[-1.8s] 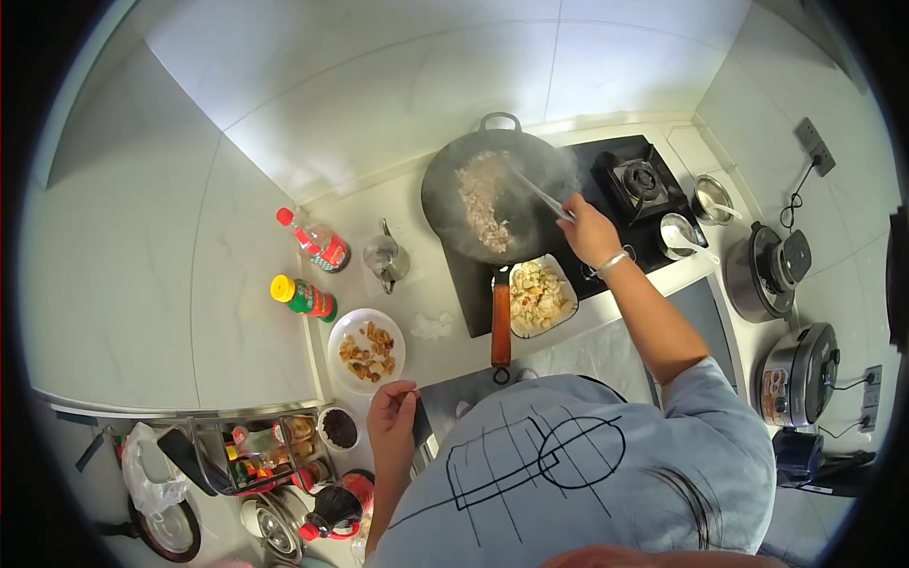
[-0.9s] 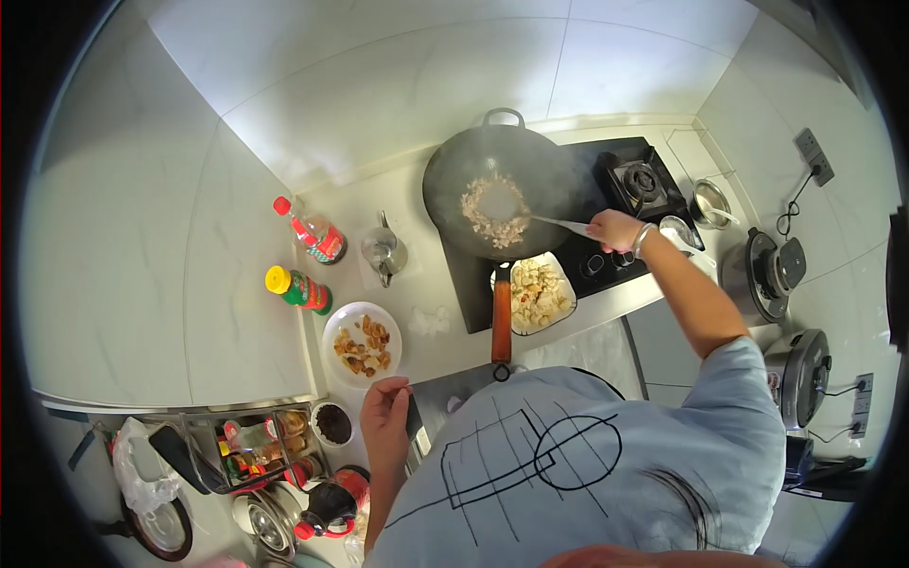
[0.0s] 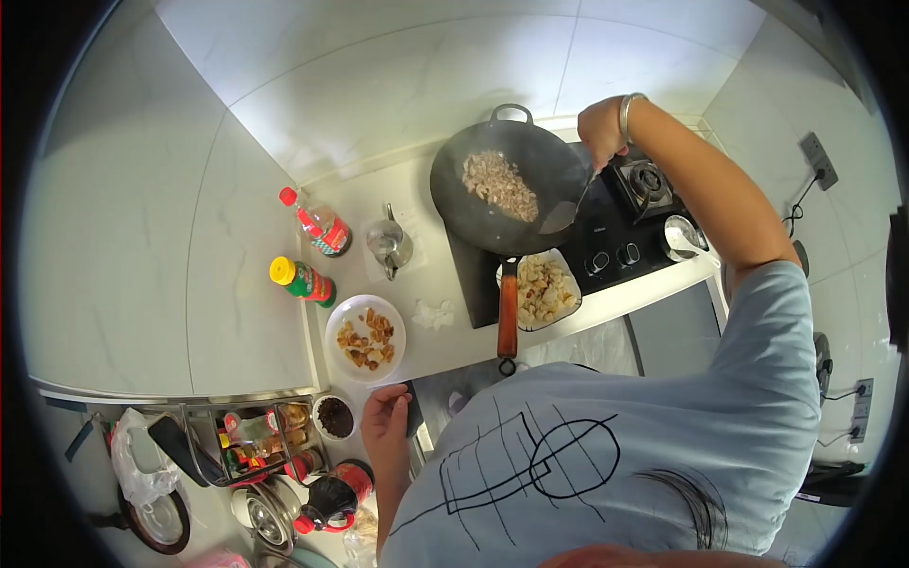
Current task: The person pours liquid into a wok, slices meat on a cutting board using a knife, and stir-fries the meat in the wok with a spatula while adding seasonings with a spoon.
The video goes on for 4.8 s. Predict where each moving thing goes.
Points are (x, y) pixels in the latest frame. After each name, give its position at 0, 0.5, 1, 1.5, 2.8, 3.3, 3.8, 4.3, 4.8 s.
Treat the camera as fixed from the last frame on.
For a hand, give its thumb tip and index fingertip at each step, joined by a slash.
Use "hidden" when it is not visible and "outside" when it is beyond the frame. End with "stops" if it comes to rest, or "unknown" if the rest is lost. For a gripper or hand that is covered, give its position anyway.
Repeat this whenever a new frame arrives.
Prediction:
metal spatula: (581, 195) (564, 152) (557, 206) (550, 204) (565, 196) (558, 229) (512, 273) (355, 426) (368, 410)
translucent white plastic bag: (141, 460) (141, 460) (141, 460) (141, 460) (141, 460) (141, 460) (141, 460) (120, 447) (142, 473)
left hand: (402, 399)/(401, 390) (404, 394)/(403, 384) (413, 383)/(414, 373) (439, 377)/(439, 367) (446, 376)/(444, 367) (437, 427)/(431, 417) (263, 532)/(246, 521) (131, 456)/(126, 448) (135, 481)/(132, 476)
right hand: (595, 166)/(607, 156) (587, 143)/(585, 133) (622, 226)/(607, 215) (578, 235)/(581, 223) (608, 226)/(614, 211) (600, 259)/(596, 244) (528, 294)/(527, 261) (387, 433)/(363, 397) (415, 436)/(396, 411)

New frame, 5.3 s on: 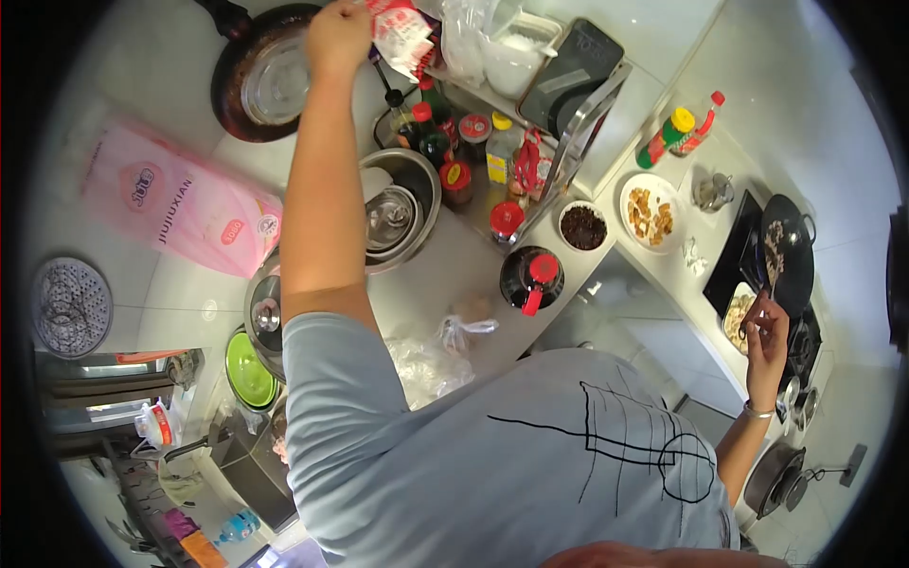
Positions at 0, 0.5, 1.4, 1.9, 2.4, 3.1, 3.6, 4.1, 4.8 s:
red and white seasoning packet: (401, 35) (296, 250) (573, 456) (600, 436) (523, 448) (436, 503) (490, 534) (595, 511) (753, 430)
left hand: (363, 6)/(357, 14) (248, 234)/(254, 236) (562, 474)/(561, 475) (537, 505)/(533, 494) (301, 461)/(298, 456) (275, 390)/(267, 380) (376, 410)/(378, 399) (523, 472)/(534, 457) (754, 431)/(744, 425)
right hand: (752, 324)/(763, 304) (718, 324)/(721, 302) (587, 436)/(579, 426) (610, 422)/(601, 415) (520, 433)/(508, 424) (439, 489)/(432, 476) (505, 519)/(495, 517) (617, 498)/(608, 495) (785, 433)/(784, 427)

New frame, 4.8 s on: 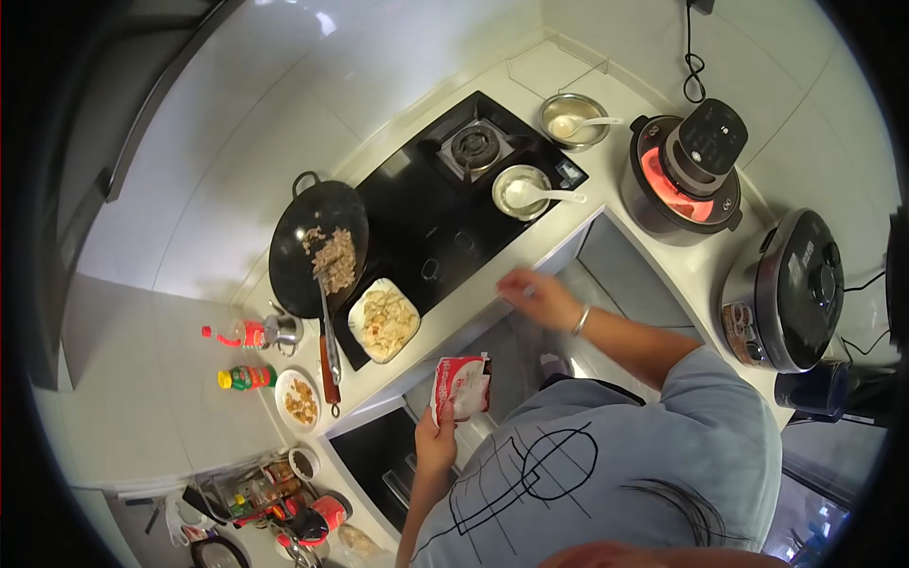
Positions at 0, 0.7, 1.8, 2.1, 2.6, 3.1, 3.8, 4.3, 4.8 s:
red and white seasoning packet: (462, 388) (432, 379) (415, 460) (419, 466) (402, 530) outside outside outside outside
left hand: (446, 405)/(450, 401) (421, 396)/(429, 396) (415, 475)/(421, 468) (411, 489)/(416, 479) outside outside outside unknown
right hand: (509, 290)/(505, 285) (586, 128)/(589, 138) (419, 330)/(415, 316) (419, 437)/(413, 438) (384, 525)/(390, 526) outside outside outside outside

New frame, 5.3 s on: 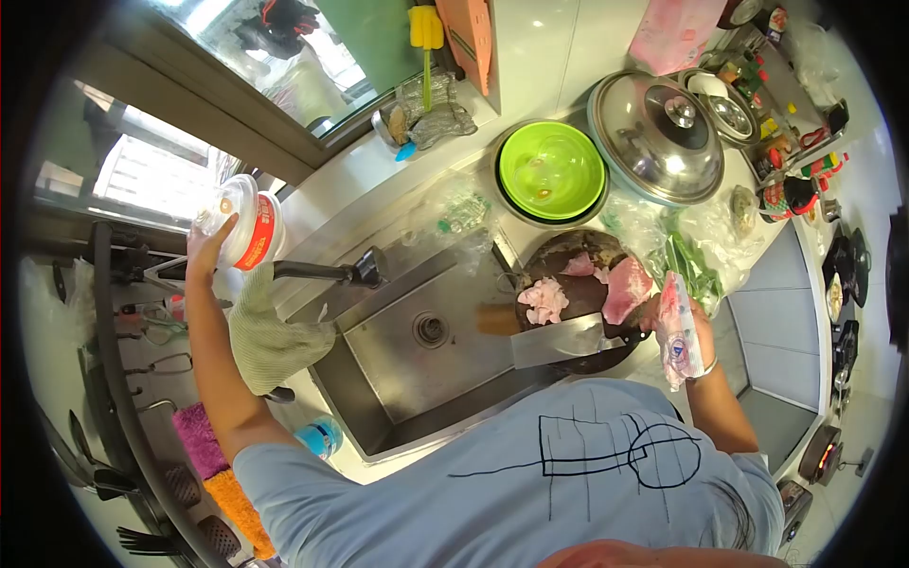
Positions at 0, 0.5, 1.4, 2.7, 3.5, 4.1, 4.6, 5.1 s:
red and white seasoning packet: (677, 331) (683, 324) (715, 347) (698, 332) (723, 346) (715, 335) (693, 317) (685, 327)
small clear plastic cup: hidden hidden (554, 179) (412, 167) (551, 172) (555, 174) (173, 247) (179, 256)
left hand: (234, 218)/(209, 213) (212, 231)/(174, 230) (555, 201)/(537, 152) (431, 173)/(416, 149) (567, 191)/(556, 148) (556, 179)/(552, 156) (160, 235)/(152, 233) (166, 245)/(163, 242)
right hand: (677, 307)/(657, 301) (682, 304)/(660, 306) (714, 322)/(696, 319) (699, 303)/(681, 307) (726, 322)/(711, 324) (716, 311)/(700, 313) (690, 293)/(672, 280) (688, 303)/(666, 294)

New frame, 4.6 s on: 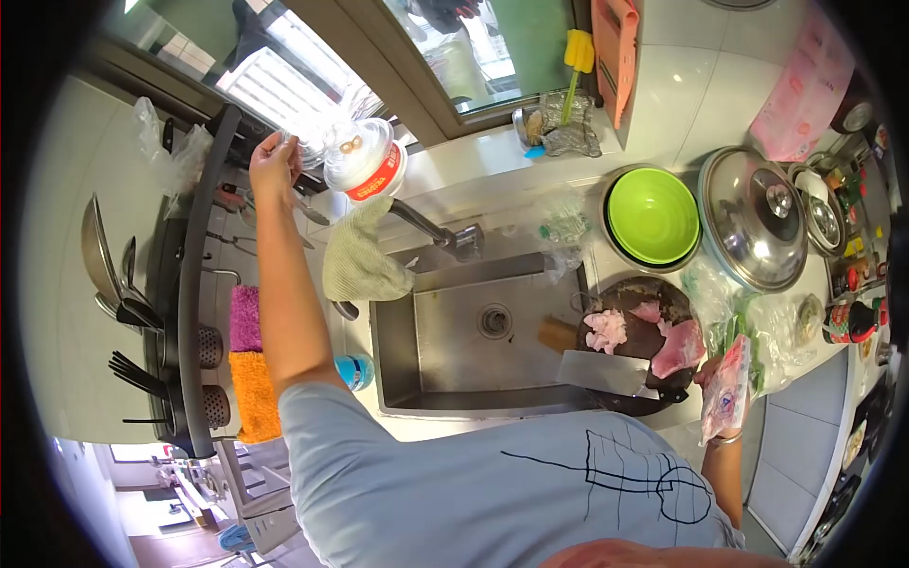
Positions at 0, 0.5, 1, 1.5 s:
red and white seasoning packet: (727, 389) (717, 395) (705, 393) (729, 410)
small clear plastic cup: (303, 151) (299, 163) (447, 132) (448, 175)
left hand: (296, 135)/(287, 132) (291, 149)/(288, 146) (444, 139)/(447, 126) (467, 163)/(459, 158)
right hand: (732, 364)/(722, 348) (727, 372)/(712, 358) (710, 371)/(695, 369) (738, 389)/(722, 385)

